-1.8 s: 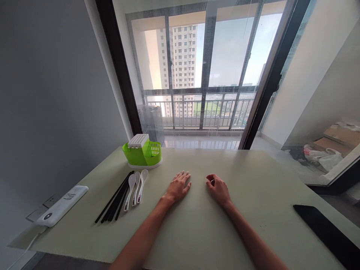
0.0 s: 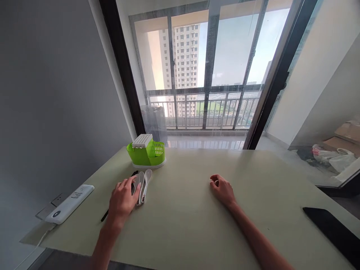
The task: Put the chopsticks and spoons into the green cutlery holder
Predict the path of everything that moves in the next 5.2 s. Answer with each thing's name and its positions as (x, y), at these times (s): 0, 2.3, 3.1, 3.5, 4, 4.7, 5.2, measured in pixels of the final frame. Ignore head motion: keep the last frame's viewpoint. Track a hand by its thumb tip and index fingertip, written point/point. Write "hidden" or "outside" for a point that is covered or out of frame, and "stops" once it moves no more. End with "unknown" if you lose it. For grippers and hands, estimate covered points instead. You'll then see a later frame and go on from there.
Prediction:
pair of black chopsticks: (119, 197) (166, 181) (201, 186) (202, 187) (199, 201) stops
pair of black chopsticks: hidden (167, 182) (202, 186) (202, 187) (202, 201) stops
pair of black chopsticks: hidden (168, 182) (203, 186) (203, 187) (206, 200) stops
white plastic spoon: (135, 185) (135, 185) (135, 185) (135, 185) (135, 185) (144, 180) (185, 180)
white plastic spoon: (141, 186) (141, 186) (141, 186) (141, 186) (141, 186) (146, 179) (186, 179)
white plastic spoon: (146, 184) (146, 184) (146, 184) (146, 184) (146, 184) (153, 177) (191, 176)
left hand: (139, 186)/(137, 179) (171, 189)/(171, 189) (196, 205)/(197, 194) (199, 203)/(198, 194) (167, 183)/(159, 179) (149, 186)/(146, 185) (185, 185)/(184, 183)
right hand: (213, 181)/(211, 179) (211, 181)/(209, 180) (204, 190)/(196, 184) (204, 189)/(196, 186) (204, 187)/(197, 182) (208, 181)/(205, 178) (207, 177)/(205, 175)

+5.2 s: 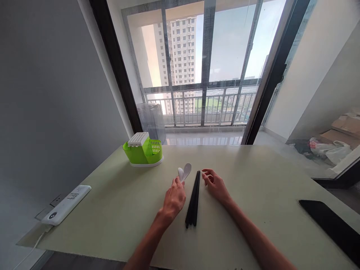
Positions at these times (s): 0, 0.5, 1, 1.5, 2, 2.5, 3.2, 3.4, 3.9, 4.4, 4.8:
green cutlery holder: (143, 151) (143, 151) (143, 151) (143, 151) (160, 151) (201, 154) stops
white plastic spoon: (181, 178) (190, 184) (200, 190) (210, 196) (210, 199) (212, 200) (212, 202) (212, 202) (208, 200) stops
white plastic spoon: (182, 177) (192, 184) (202, 190) (213, 198) (215, 201) (216, 202) stops
white plastic spoon: (186, 174) (197, 183) (208, 191) (217, 199) (221, 202) (221, 203) (222, 205) stops
left hand: (182, 183)/(181, 181) (210, 196)/(210, 182) (220, 200)/(215, 183) (152, 137)/(148, 131) (164, 138)/(159, 135) (213, 144)/(207, 139) (196, 146)/(197, 144) (201, 179)/(203, 180) (192, 191)/(191, 191) stops
right hand: (204, 174)/(202, 172) (210, 169)/(206, 166) (210, 172)/(206, 171) (207, 174)/(203, 172) (205, 177)/(201, 176) (207, 176)/(202, 176) (206, 177)/(201, 178) (206, 178)/(201, 178) (207, 179)/(202, 180) stops

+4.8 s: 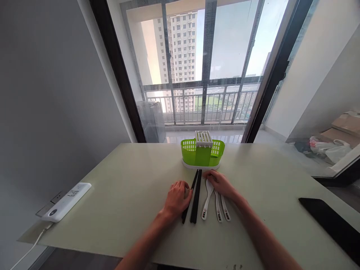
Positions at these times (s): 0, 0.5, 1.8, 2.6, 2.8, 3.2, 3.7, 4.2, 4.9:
pair of black chopsticks: (190, 195) (189, 195) (185, 192) (182, 186) (181, 183) (181, 176) (178, 178) (178, 179) (174, 176)
left hand: (191, 190)/(189, 190) (191, 191)/(189, 192) (187, 191)/(185, 191) (175, 191)/(179, 194) (173, 188)/(177, 193) (187, 182)/(187, 180) (190, 184)/(190, 182) (189, 191)/(190, 187) (188, 192)/(190, 189)
right hand: (208, 176)/(204, 177) (217, 166)/(216, 158) (219, 169)/(215, 161) (218, 169)/(216, 160) (226, 166)/(225, 158) (192, 164)/(189, 158) (183, 169)/(186, 170) (185, 168)/(192, 175) (182, 160)/(191, 167)

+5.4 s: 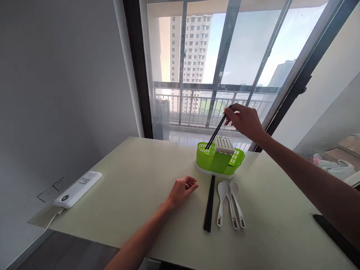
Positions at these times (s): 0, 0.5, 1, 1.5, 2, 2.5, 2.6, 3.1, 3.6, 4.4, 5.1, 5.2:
pair of black chopsticks: (217, 130) (211, 142) (212, 141) (212, 141) (213, 141) (213, 141) (213, 141) (214, 141) (214, 142) (217, 143) stops
pair of black chopsticks: (209, 204) (209, 204) (209, 204) (209, 204) (205, 202) (198, 200) (198, 200) (193, 197) (187, 194) (202, 170) (200, 167) (208, 153)
pair of black chopsticks: (211, 204) (211, 204) (211, 204) (211, 204) (207, 203) (200, 201) (199, 201) stops
left hand: (199, 185)/(197, 184) (198, 185)/(198, 186) (198, 185)/(197, 186) (217, 206)/(206, 200) (210, 205)/(203, 201) (202, 199)/(195, 199) (201, 198)/(195, 199) (194, 198)/(189, 199) (186, 196)/(183, 195) (197, 180)/(196, 178) (194, 189)/(195, 188) (194, 189)/(193, 183)
right hand: (225, 109)/(226, 118) (212, 129)/(213, 133) (211, 136)/(215, 135) (212, 136)/(215, 134) (213, 137)/(214, 134) (214, 137)/(215, 135) (214, 137)/(215, 135) (214, 137)/(215, 135) (214, 137)/(215, 135) (204, 159)/(198, 153) (199, 150)/(205, 154) (210, 130)/(213, 135)

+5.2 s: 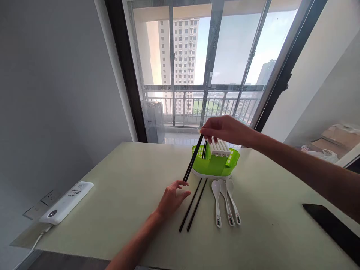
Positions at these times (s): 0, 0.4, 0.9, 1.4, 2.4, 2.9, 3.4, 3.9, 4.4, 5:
pair of black chopsticks: (193, 157) (205, 129) (202, 144) (204, 142) stops
pair of black chopsticks: (193, 205) (193, 205) (193, 205) (193, 205) (185, 171) (184, 178) (188, 175) (203, 132) (200, 143) (203, 141)
left hand: (189, 192)/(189, 186) (186, 187)/(184, 186) (186, 188)/(186, 190) (197, 211)/(189, 201) (179, 181)/(181, 183) (187, 187)/(190, 186) (189, 192)/(191, 191) (187, 186)/(186, 184) (188, 188)/(187, 186) (189, 189)/(188, 188)
right hand: (198, 133)/(203, 137) (209, 109)/(214, 112) (200, 130)/(204, 132) (197, 143)/(194, 143) (202, 163)/(205, 163) (181, 167)/(184, 173) (187, 161)/(194, 165) (207, 113)/(212, 116) (199, 132)/(202, 134) (218, 183)/(208, 180)

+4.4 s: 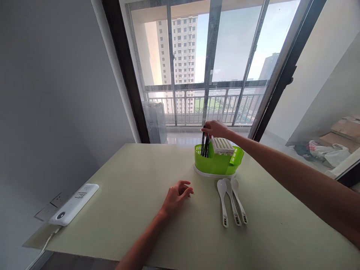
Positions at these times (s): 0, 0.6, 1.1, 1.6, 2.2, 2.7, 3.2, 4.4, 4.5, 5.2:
white plastic spoon: (223, 200) (223, 200) (220, 203) (195, 170) (205, 150) (204, 153) (208, 156) (208, 156) (208, 156) hidden
white plastic spoon: (238, 198) (238, 198) (238, 198) (238, 198) (238, 198) (238, 198) (238, 198) (202, 134) (200, 138) (197, 149)
left hand: (192, 188)/(191, 185) (193, 188)/(193, 187) (193, 188)/(193, 189) (192, 187)/(193, 191) stops
right hand: (201, 130)/(204, 133) (222, 182)/(212, 178) (216, 187)/(218, 193) (205, 167)/(204, 168) (212, 150)/(210, 153) (213, 156)/(210, 158) unknown

